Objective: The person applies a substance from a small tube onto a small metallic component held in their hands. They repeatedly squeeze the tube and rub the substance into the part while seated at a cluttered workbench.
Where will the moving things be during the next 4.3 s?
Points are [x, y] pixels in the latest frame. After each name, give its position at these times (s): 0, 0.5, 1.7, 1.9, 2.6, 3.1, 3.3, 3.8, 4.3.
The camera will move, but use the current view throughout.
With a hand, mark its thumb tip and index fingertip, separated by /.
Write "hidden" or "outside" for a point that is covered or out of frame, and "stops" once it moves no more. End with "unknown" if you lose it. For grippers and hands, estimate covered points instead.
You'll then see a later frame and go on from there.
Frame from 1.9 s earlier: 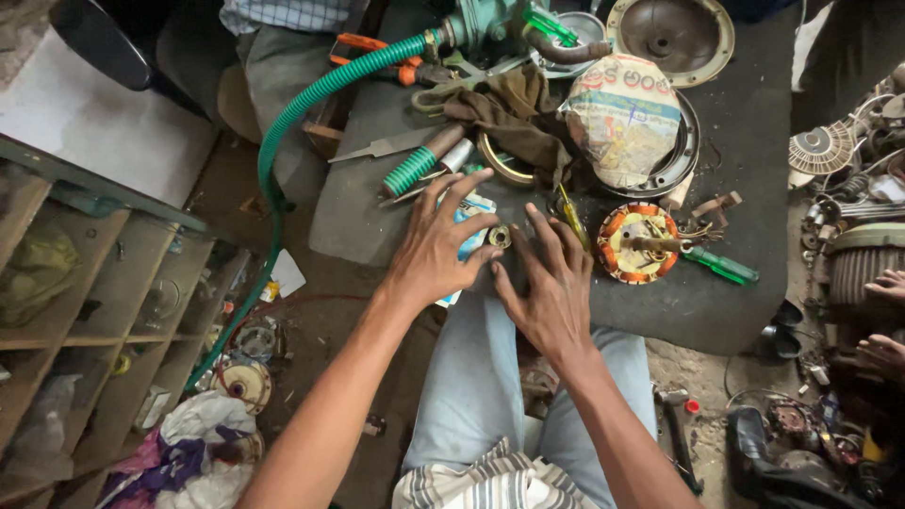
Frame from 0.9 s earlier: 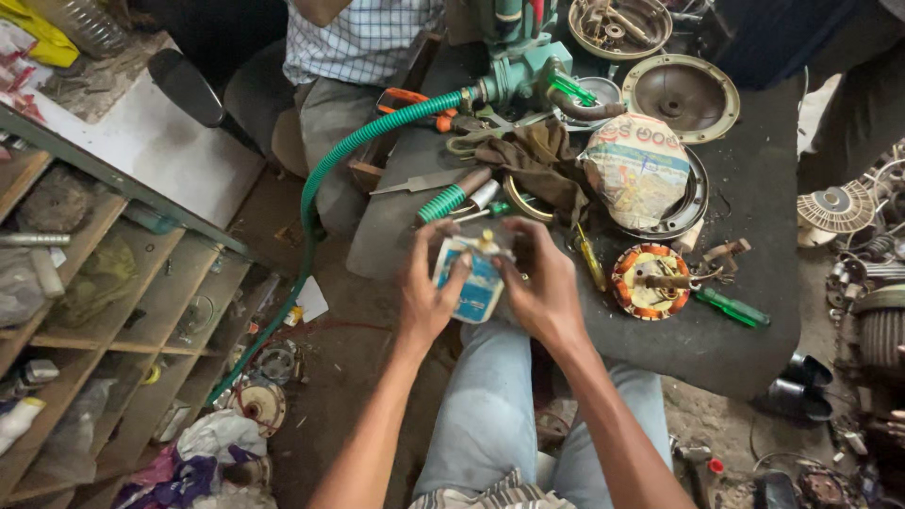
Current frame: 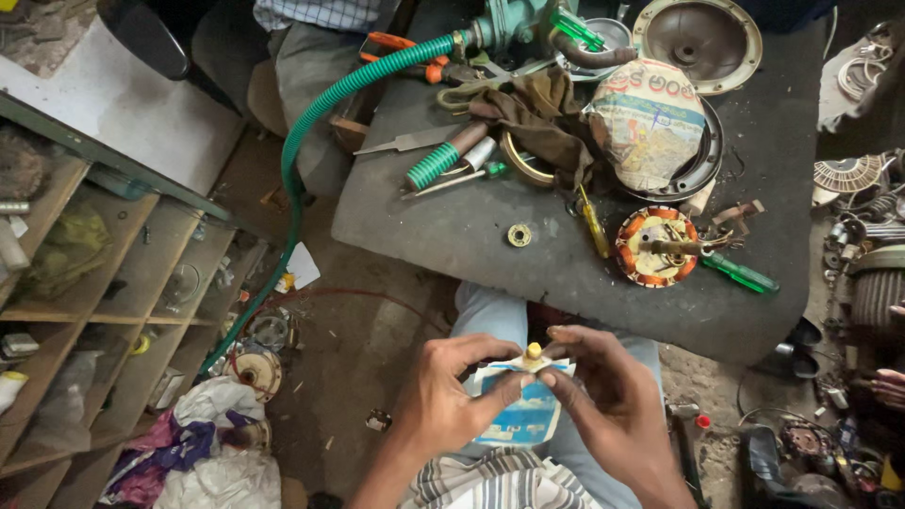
blue and white grease pouch: [520, 404] [511, 416] [452, 293] [461, 244] [448, 243] stops
left hand: [527, 382]/[521, 355] [521, 391]/[517, 363] [438, 263]/[421, 225] [451, 205]/[460, 178] [515, 251]/[507, 217] stops
right hand: [547, 380]/[558, 333] [534, 390]/[534, 348] [530, 256]/[551, 211] [529, 261]/[541, 229] [525, 269]/[534, 228] [526, 267]/[529, 224] [524, 268]/[526, 228] [554, 268]/[551, 233] [536, 270]/[536, 230]

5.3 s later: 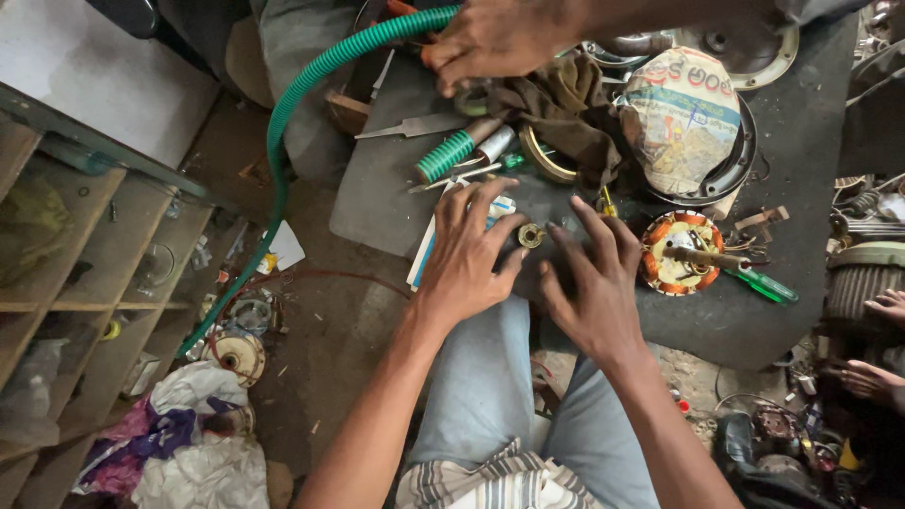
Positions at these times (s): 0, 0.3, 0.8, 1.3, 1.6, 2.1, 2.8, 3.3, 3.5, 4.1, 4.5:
right hand: [546, 271]/[553, 230] [538, 273]/[542, 233] [547, 265]/[554, 232] [527, 275]/[543, 231] [532, 261]/[546, 221] [533, 276]/[544, 227] [543, 264]/[555, 231] [530, 262]/[544, 226] stops

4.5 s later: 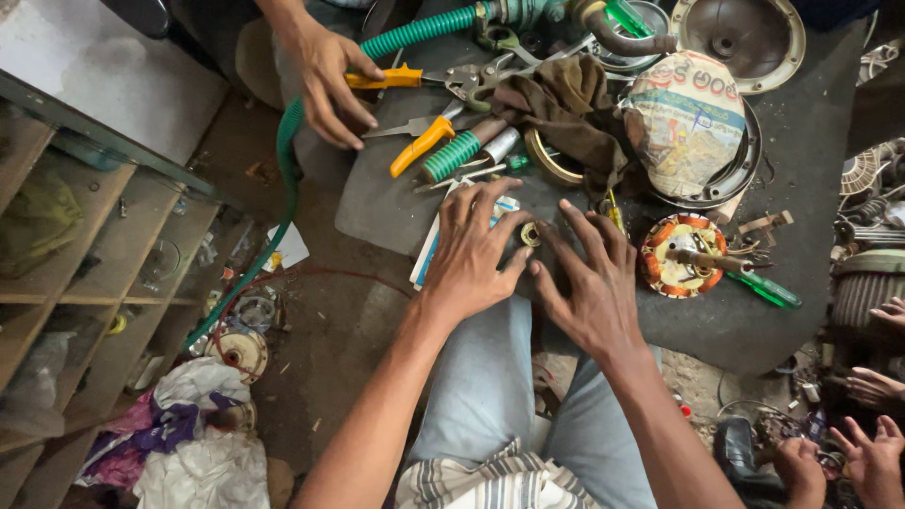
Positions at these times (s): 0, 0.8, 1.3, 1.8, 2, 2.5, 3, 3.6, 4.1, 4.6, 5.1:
left hand: [527, 253]/[523, 216] [525, 252]/[525, 217] [527, 251]/[524, 216] [527, 258]/[524, 222] [533, 259]/[522, 222] [533, 255]/[533, 218] [535, 259]/[532, 223] [545, 267]/[528, 220] [544, 257]/[536, 220] stops
right hand: [535, 269]/[543, 225] [536, 274]/[546, 228] [536, 274]/[545, 226] [546, 272]/[560, 227] [541, 275]/[555, 233] [539, 276]/[553, 232] [540, 279]/[557, 236] [545, 276]/[562, 233] [549, 270]/[557, 231] [570, 268]/[581, 231] [552, 273]/[558, 236]

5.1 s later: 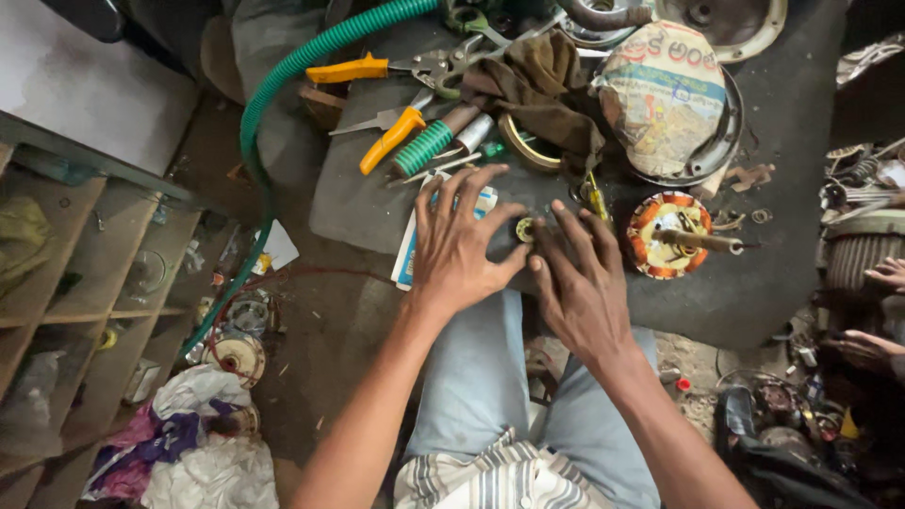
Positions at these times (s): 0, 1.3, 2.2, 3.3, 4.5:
right hand: [535, 266]/[539, 227] [534, 278]/[543, 237] [551, 299]/[544, 243] [536, 282]/[531, 242] [547, 263]/[537, 235]

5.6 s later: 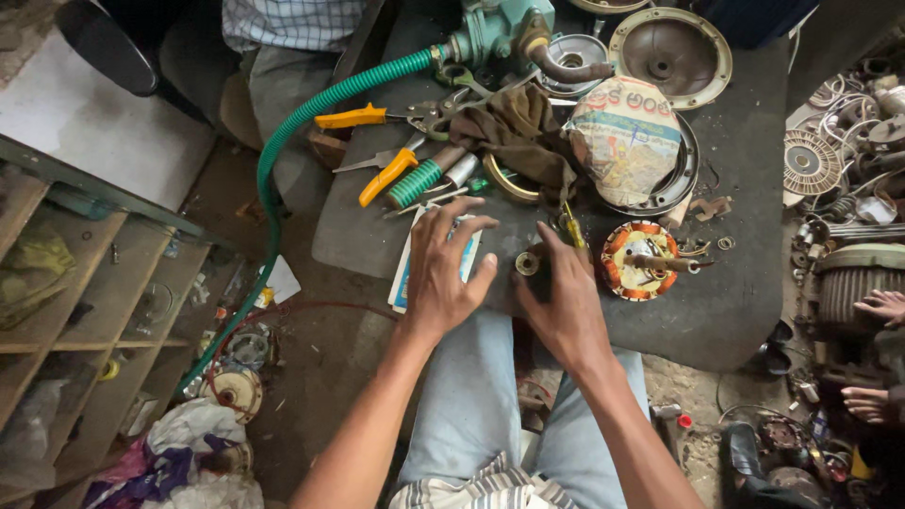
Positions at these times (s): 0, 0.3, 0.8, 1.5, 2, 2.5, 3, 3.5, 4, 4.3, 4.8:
small metal ball bearing: [527, 263] [539, 270] [549, 334] [567, 381] [546, 370] [544, 374] [540, 374] [537, 389] [541, 404] [529, 398] [521, 391]
left hand: [493, 259]/[491, 226] [505, 236]/[511, 210] [536, 367]/[537, 329] [548, 422]/[554, 378] [483, 383]/[519, 325] [516, 411]/[536, 372] [508, 428]/[518, 373] [492, 433]/[510, 390] [491, 451]/[508, 418] [499, 370]/[527, 337] [491, 398]/[517, 380]
right hand: [519, 281]/[546, 224] [529, 285]/[566, 236] [544, 360]/[590, 301] [578, 391]/[604, 333] [567, 373]/[587, 305] [562, 390]/[574, 316] [555, 393]/[577, 317] [536, 414]/[546, 325] [544, 429]/[545, 338] [539, 418]/[555, 362] [526, 419]/[549, 370]

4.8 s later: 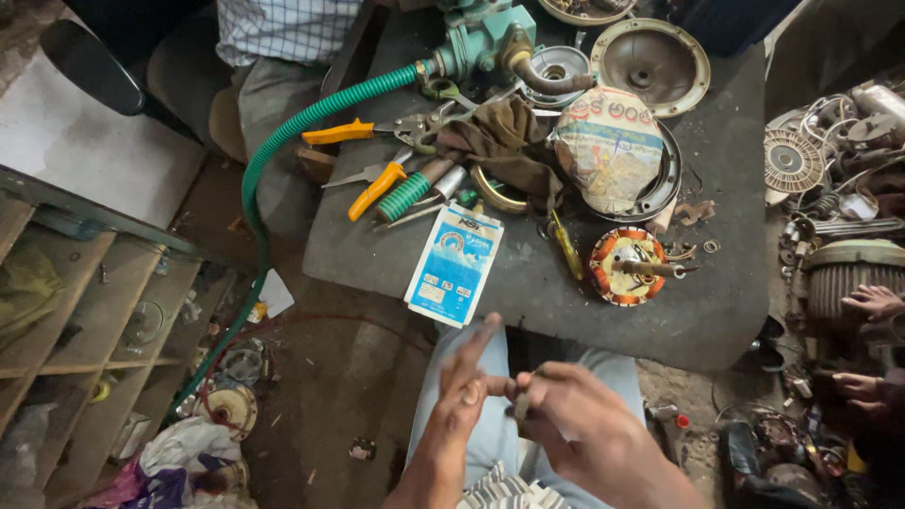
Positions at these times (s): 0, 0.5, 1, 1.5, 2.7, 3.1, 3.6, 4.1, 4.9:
blue and white grease pouch: [455, 266] [455, 266] [455, 266] [455, 266] [462, 315] [484, 389] [554, 441] [573, 454] [587, 475]
small metal ball bearing: [520, 400] [513, 378] [530, 391] [527, 352] [531, 266] stops
left hand: [489, 409]/[516, 389] [464, 369]/[486, 324] [498, 412]/[519, 385] [423, 380]/[472, 358] [452, 370]/[381, 341] [464, 392]/[452, 348] [559, 419]/[541, 385] [571, 429]/[553, 408] [597, 456]/[578, 437]
right hand: [525, 428]/[546, 379] [514, 409]/[546, 342] [530, 411]/[563, 356] [524, 371]/[539, 338] [499, 329]/[521, 292] [512, 413]/[548, 339] [571, 402]/[604, 337] [587, 427]/[621, 356] [602, 466]/[592, 403]

